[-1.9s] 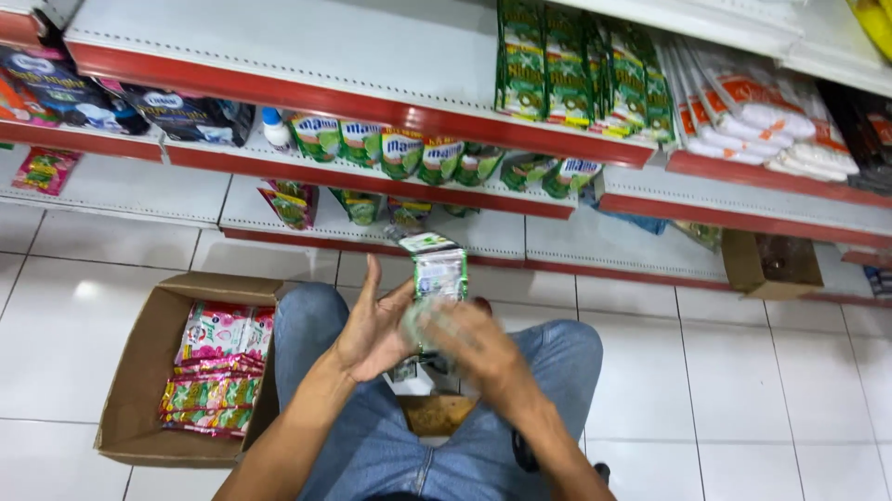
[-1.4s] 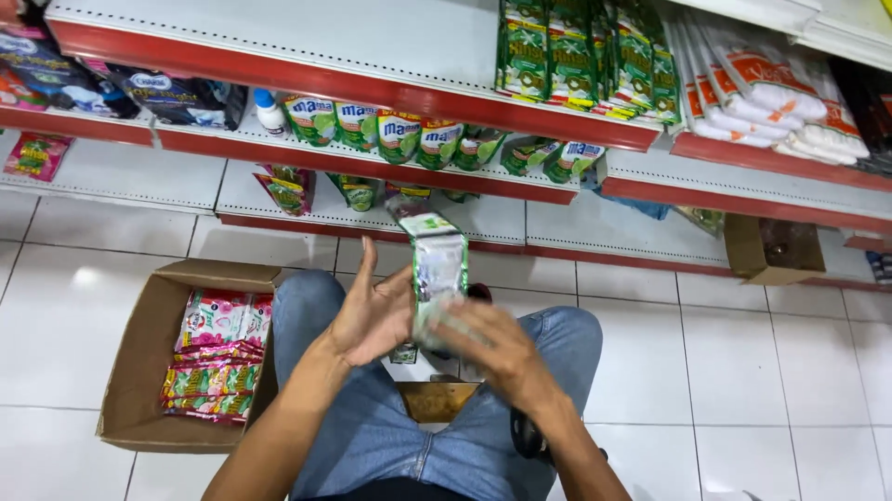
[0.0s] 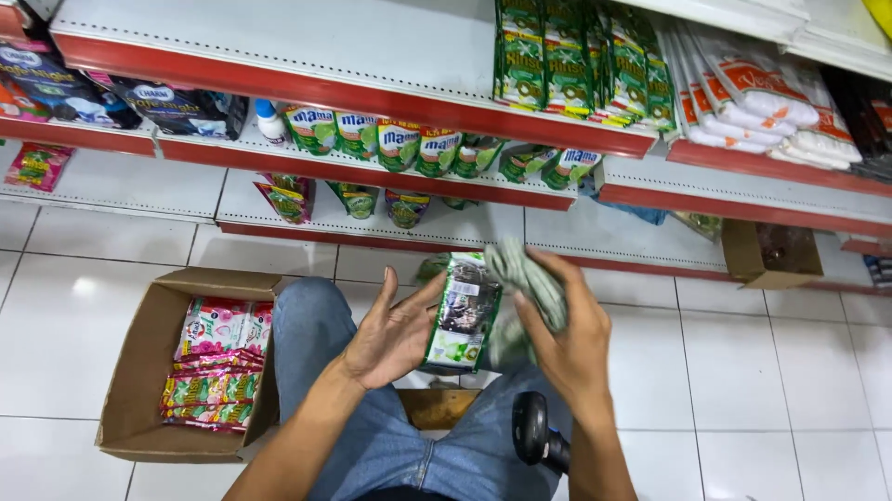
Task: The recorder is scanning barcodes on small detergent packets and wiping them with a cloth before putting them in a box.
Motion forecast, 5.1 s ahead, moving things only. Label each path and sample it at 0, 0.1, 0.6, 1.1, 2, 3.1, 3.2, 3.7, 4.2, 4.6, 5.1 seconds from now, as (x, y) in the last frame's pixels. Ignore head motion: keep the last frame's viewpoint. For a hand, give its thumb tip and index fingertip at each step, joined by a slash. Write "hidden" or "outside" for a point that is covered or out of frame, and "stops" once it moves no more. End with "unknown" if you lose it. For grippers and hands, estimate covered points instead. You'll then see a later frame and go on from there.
green detergent sachet strip: (464, 313) (459, 323) (459, 315) (454, 287) (449, 328) (444, 294) (448, 303) (462, 334) (470, 300) (456, 293) (464, 315)
green checked cloth: (524, 295) (483, 286) (486, 293) (483, 387) (452, 280) (468, 389) (482, 383) (506, 307) (460, 324) (468, 351) (479, 357)
left hand: (388, 269)/(464, 270) (386, 268)/(463, 268) (379, 263)/(463, 263) (362, 234)/(450, 236) (380, 272)/(458, 276) (354, 248)/(441, 249) (379, 267)/(442, 271) (409, 286)/(477, 294) (401, 276)/(468, 287) (377, 257)/(461, 260) (400, 281)/(459, 292)
right hand: (510, 302)/(529, 257) (485, 302)/(490, 252) (480, 317)/(474, 274) (471, 387)/(480, 323) (454, 316)/(447, 271) (459, 385)/(453, 345) (471, 371)/(472, 344) (499, 304)/(519, 250) (471, 342)/(463, 309) (479, 367)/(481, 335) (483, 362)/(482, 338)

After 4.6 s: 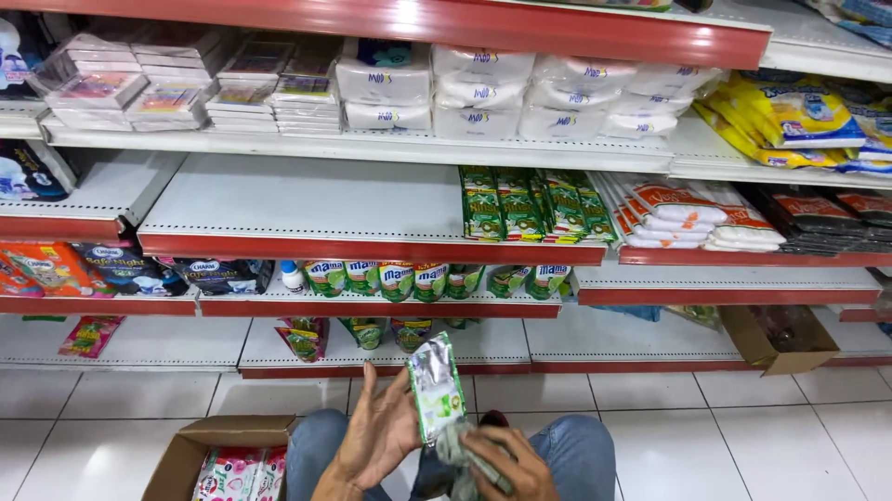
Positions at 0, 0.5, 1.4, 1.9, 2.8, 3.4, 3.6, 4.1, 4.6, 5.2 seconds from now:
green detergent sachet strip: (436, 390) (455, 419) (444, 381) (448, 403) (435, 419) (413, 381) (409, 385) (431, 377) (504, 402) (506, 437)
green checked cloth: (460, 452) (474, 468) (414, 441) (462, 402) (449, 389) (405, 408) (477, 406) (551, 440) (556, 422) (556, 422)
left hand: (367, 366)/(439, 361) (393, 392)/(449, 398) (374, 367)/(446, 369) (382, 369)/(453, 373) (421, 376)/(453, 385) (387, 356)/(420, 350) (390, 355)/(411, 345) (423, 371)/(432, 345) (476, 427)/(488, 432) (495, 440)/(508, 432)
right hand: (473, 469)/(470, 433) (479, 465)/(476, 442) (445, 466)/(428, 433) (479, 419)/(474, 378) (472, 406)/(477, 355) (445, 476)/(418, 435) (503, 452)/(487, 412) (559, 459)/(565, 418) (528, 387)/(532, 381) (551, 429)/(534, 400)

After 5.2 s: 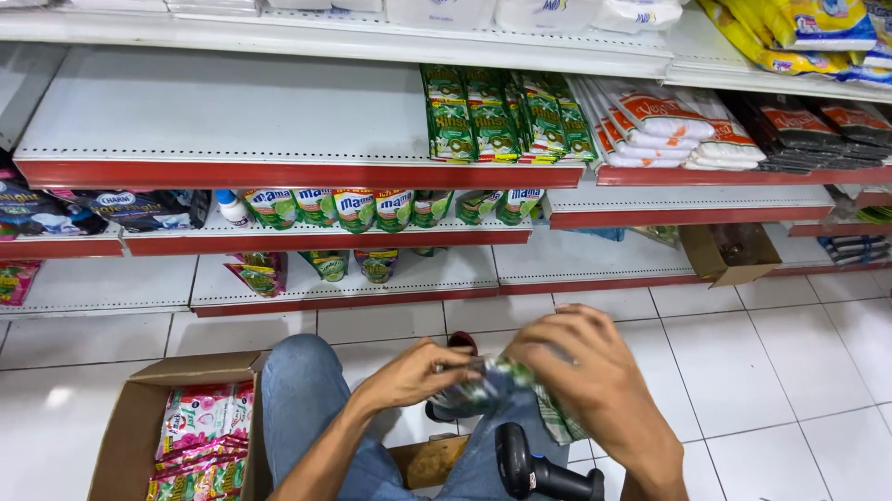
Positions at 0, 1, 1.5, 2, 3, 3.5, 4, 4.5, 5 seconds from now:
green detergent sachet strip: (485, 381) (376, 265) (387, 267) (395, 275) (415, 336) (391, 292) (401, 301) (419, 337) (403, 305)
black barcode scanner: (516, 459) (467, 364) (451, 360) (478, 360) (485, 328) (445, 370) (471, 372) (491, 346) (498, 338)
left hand: (472, 378)/(484, 369) (368, 298)/(391, 292) (375, 298)/(399, 295) (378, 302)/(402, 298) (394, 333)/(417, 329) (369, 294)/(402, 284) (371, 298)/(407, 292) (368, 295)/(419, 298) (387, 307)/(402, 287)
right hand: (537, 380)/(519, 352) (451, 403)/(457, 400) (432, 397)/(440, 403) (439, 388)/(452, 366) (444, 355)/(453, 345) (423, 399)/(428, 406) (437, 393)/(445, 386) (447, 370)/(457, 355) (465, 361)/(464, 347)

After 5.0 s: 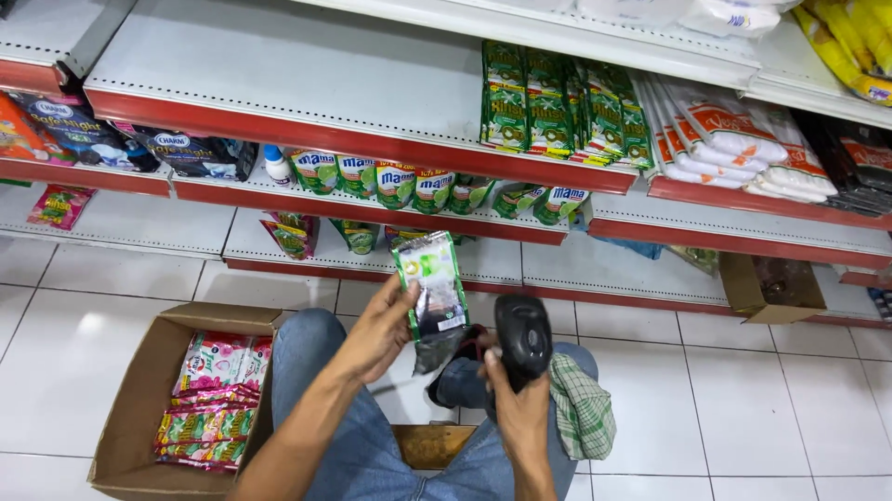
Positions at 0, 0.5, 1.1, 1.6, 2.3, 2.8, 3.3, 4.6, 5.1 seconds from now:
green detergent sachet strip: (432, 289) (425, 277) (439, 312) (452, 313) (427, 287) (430, 293) (459, 339) (402, 313) (420, 344)
black barcode scanner: (523, 338) (470, 375) (497, 362) (513, 319) (472, 383) (488, 386) (531, 350) (449, 386) (478, 365)
left hand: (416, 289)/(432, 272) (399, 270)/(422, 257) (404, 281)/(433, 277) (440, 336)/(456, 325) (410, 281)/(432, 274) (412, 287)/(437, 279) (429, 329)/(457, 335) (392, 308)/(407, 302) (401, 309)/(423, 314)
right hand: (484, 356)/(485, 342) (442, 397)/(442, 394) (458, 382)/(471, 367) (476, 339)/(480, 333) (449, 407)/(454, 404) (459, 405)/(468, 402) (482, 366)/(490, 357) (427, 412)/(431, 409) (441, 388)/(454, 370)

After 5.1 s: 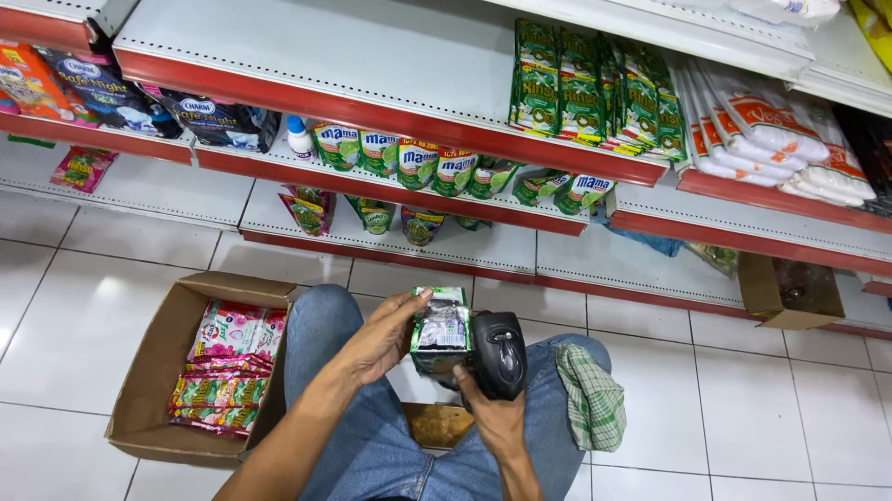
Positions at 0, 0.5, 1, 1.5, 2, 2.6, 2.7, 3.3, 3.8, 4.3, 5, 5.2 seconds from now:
green detergent sachet strip: (440, 328) (443, 317) (423, 288) (429, 299) (467, 353) (444, 282) (444, 286) (447, 299) (453, 317) (433, 339) (410, 379) (420, 352)
black barcode scanner: (498, 354) (528, 312) (477, 376) (490, 365) (521, 314) (475, 372) (480, 373) (487, 384) (519, 424) (524, 434) (528, 451) (528, 451)
left hand: (424, 292)/(444, 299) (439, 301)/(453, 298) (410, 263)/(431, 259) (417, 265)/(441, 266) (440, 316)/(470, 332) (427, 252)/(456, 260) (431, 256)/(460, 261) (436, 271)/(463, 279) (445, 289)/(467, 301) (441, 292)/(448, 318) (451, 393)/(458, 379) (465, 425)/(454, 412)
right hand: (459, 374)/(472, 356) (492, 332)/(495, 317) (459, 404)/(463, 394) (463, 382)/(483, 360) (486, 332)/(487, 336) (455, 395)/(455, 380) (457, 392)/(460, 383) (465, 404)/(466, 401) (528, 445)/(544, 410) (541, 444)/(547, 426) (453, 329)/(445, 349) (433, 328)/(427, 336)

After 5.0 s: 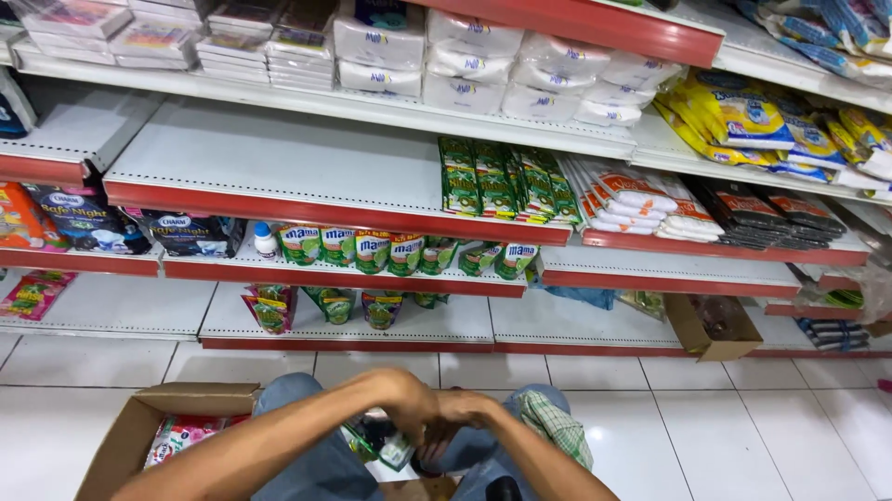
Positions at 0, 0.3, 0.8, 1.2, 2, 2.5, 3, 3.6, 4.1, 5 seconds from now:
green detergent sachet strip: (383, 441) (390, 416) (422, 343) (400, 370) (432, 339) (417, 334) (411, 368) (439, 365) (444, 368) (453, 338)
left hand: (423, 448)/(429, 435) (440, 477)/(429, 468) (369, 323)/(389, 357) (391, 318)/(395, 338) (412, 362)/(407, 386) (375, 366)/(422, 372) (399, 330)/(419, 334) (418, 379)/(415, 362) (423, 338)/(440, 309) (438, 324)/(448, 307)
right hand: (418, 385)/(413, 408) (400, 392)/(396, 402) (444, 344)/(432, 347) (414, 407)/(408, 402) (441, 295)/(420, 302) (433, 335)/(421, 351) (434, 391)/(444, 387) (446, 331)/(437, 329) (445, 345)/(439, 334) (457, 323)/(475, 316)

